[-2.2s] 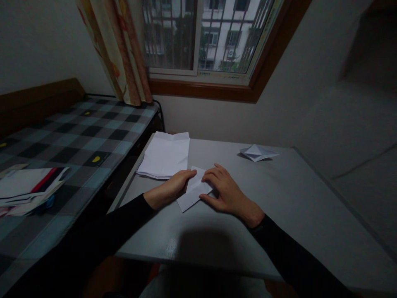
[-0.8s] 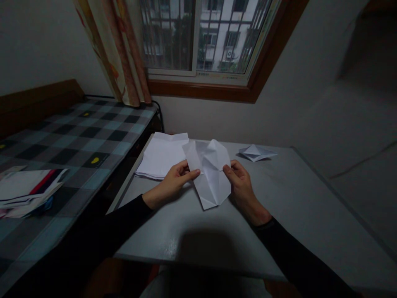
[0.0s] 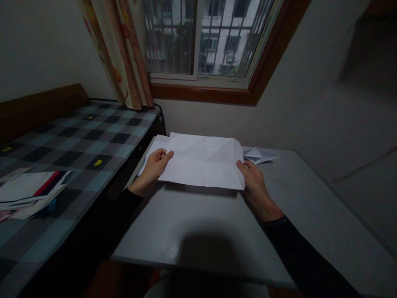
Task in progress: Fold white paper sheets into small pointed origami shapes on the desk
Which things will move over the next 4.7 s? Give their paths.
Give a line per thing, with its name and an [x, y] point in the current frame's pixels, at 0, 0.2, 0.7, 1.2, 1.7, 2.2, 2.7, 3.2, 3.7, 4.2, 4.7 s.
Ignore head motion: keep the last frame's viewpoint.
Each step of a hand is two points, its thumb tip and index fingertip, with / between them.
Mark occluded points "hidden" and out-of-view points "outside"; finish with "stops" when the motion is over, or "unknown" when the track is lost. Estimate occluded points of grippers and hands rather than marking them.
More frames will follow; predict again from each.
creased white paper sheet: [202, 161] [201, 162] [201, 128] [164, 153] [160, 157] [167, 155] [177, 159] stops
white origami paper sheet: [257, 156] [257, 156] [257, 156] [257, 156] [257, 156] [257, 156] [257, 156] [257, 158] [222, 182] [223, 170] [230, 182]
left hand: [175, 151]/[168, 158] [173, 151]/[168, 161] [161, 156]/[157, 154] [145, 143]/[146, 148] [148, 146]/[149, 149] [163, 165]/[167, 159] [167, 167]/[169, 157] [209, 175]/[210, 165] [218, 184]/[220, 173] [209, 169]/[211, 172] [220, 186]/[222, 176]
right hand: [237, 160]/[240, 163] [239, 159]/[243, 163] [221, 135]/[223, 134] [158, 176]/[158, 179] [168, 167]/[165, 159] [165, 181]/[169, 162] [245, 166]/[239, 161] [261, 161]/[258, 159] [226, 180]/[222, 179] [237, 177]/[235, 166] [234, 185]/[230, 174]

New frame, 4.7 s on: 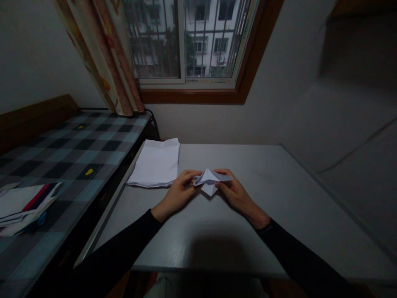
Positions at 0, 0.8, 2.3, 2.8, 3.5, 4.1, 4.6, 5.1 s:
white origami paper sheet: [209, 180] [204, 184] [200, 182] [203, 189] [203, 198] [207, 183] [208, 183] [208, 188]
left hand: [202, 185]/[204, 176] [205, 183]/[203, 187] [205, 182]/[207, 181] [201, 178]/[199, 164] [200, 179]/[201, 182] [206, 182]/[204, 183] [204, 178]/[204, 184] [203, 178]/[208, 179]
right hand: [214, 183]/[212, 173] [209, 186]/[211, 191] [207, 186]/[201, 173] [212, 184]/[209, 180] [208, 185]/[208, 186] [214, 177]/[214, 175] [207, 187]/[209, 182] [213, 182]/[205, 168]

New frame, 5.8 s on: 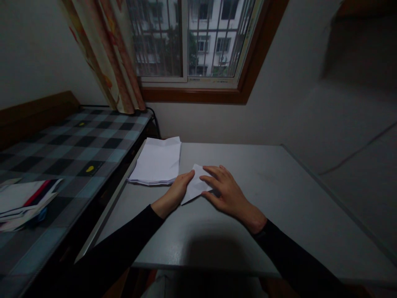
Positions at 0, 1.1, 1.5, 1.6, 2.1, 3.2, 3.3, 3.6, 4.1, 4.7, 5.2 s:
white origami paper sheet: [197, 185] [211, 185] [208, 181] [209, 183] [210, 168] [209, 128] [196, 128] [151, 151] [148, 159] [151, 161] [157, 159]
left hand: [197, 171]/[202, 176] [212, 196]/[207, 182] [207, 184]/[202, 182] [203, 179]/[196, 180] [185, 163]/[176, 167] [167, 185]/[164, 179] [166, 185]/[165, 180] [133, 170]/[137, 175] [136, 177]/[136, 172] [147, 181]/[146, 172] [198, 198]/[198, 179]
right hand: [203, 193]/[199, 179] [210, 186]/[207, 181] [214, 180]/[216, 181] [217, 176]/[219, 177] [240, 161]/[240, 163] [227, 120]/[224, 118] [206, 125]/[201, 119] [146, 174]/[141, 169] [152, 164]/[147, 156] [166, 164]/[166, 150] [228, 191]/[228, 169]

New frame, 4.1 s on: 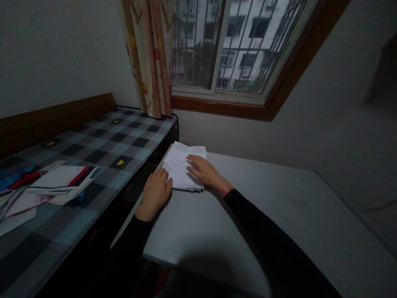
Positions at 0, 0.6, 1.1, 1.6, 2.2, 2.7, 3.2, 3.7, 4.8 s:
white origami paper sheet: [183, 165] [186, 167] [192, 166] [192, 166] [192, 166] [192, 166] [192, 166] [192, 166] [202, 166]
left hand: [169, 179]/[169, 175] [180, 185]/[177, 175] [232, 212]/[232, 192] [236, 219]/[235, 193] [235, 220]/[235, 194] [236, 220]/[234, 193] [236, 220]/[234, 194] [221, 196]/[223, 186] [215, 190]/[215, 188]
right hand: [186, 170]/[181, 161] [199, 172]/[199, 159] [259, 210]/[260, 187] [244, 219]/[245, 191] [242, 219]/[243, 191] [242, 218]/[243, 191] [241, 219]/[242, 192] [248, 211]/[244, 193] [249, 200]/[245, 185]

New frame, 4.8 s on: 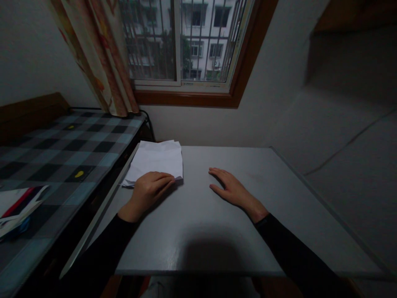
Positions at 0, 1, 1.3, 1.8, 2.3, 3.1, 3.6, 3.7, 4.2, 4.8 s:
white origami paper sheet: [158, 162] [205, 176] [204, 177] [203, 179] [201, 180] [205, 175] [206, 185] [204, 185] [202, 186] [205, 185]
left hand: [173, 183]/[175, 181] [196, 185]/[197, 174] [192, 190]/[193, 171] [183, 178]/[186, 177] [178, 175]/[181, 174] [179, 175]/[185, 175] [181, 188]/[189, 187] [185, 187]/[188, 188] [196, 195]/[202, 187] [205, 206]/[203, 183]
right hand: [211, 185]/[207, 172] [215, 183]/[214, 171] [215, 187]/[214, 171] [220, 179]/[216, 179] [224, 178]/[221, 178] [229, 176]/[225, 175] [228, 181]/[221, 181] [221, 183]/[217, 180] [207, 196]/[202, 177] [214, 184]/[216, 168]

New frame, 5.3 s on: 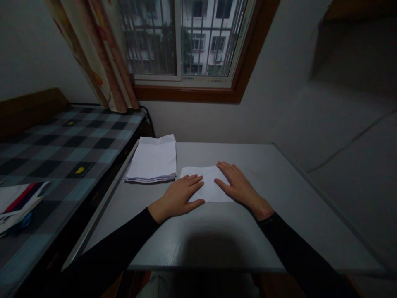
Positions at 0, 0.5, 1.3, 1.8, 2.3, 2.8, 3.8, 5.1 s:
white origami paper sheet: [208, 184] [210, 183] [210, 188] [210, 187] [209, 190] [211, 186] [204, 179] [205, 174]
left hand: [203, 203]/[206, 185] [201, 195]/[200, 186] [200, 194]/[204, 174] [200, 195]/[198, 186] [200, 194]/[201, 183] [200, 194]/[200, 187] [189, 189]/[196, 182] [183, 173]/[183, 169]
right hand: [216, 180]/[215, 165] [220, 180]/[218, 169] [217, 184]/[215, 185] [219, 183]/[214, 176] [216, 189]/[213, 180] [223, 176]/[219, 168] [221, 200]/[209, 180] [228, 173]/[230, 172]

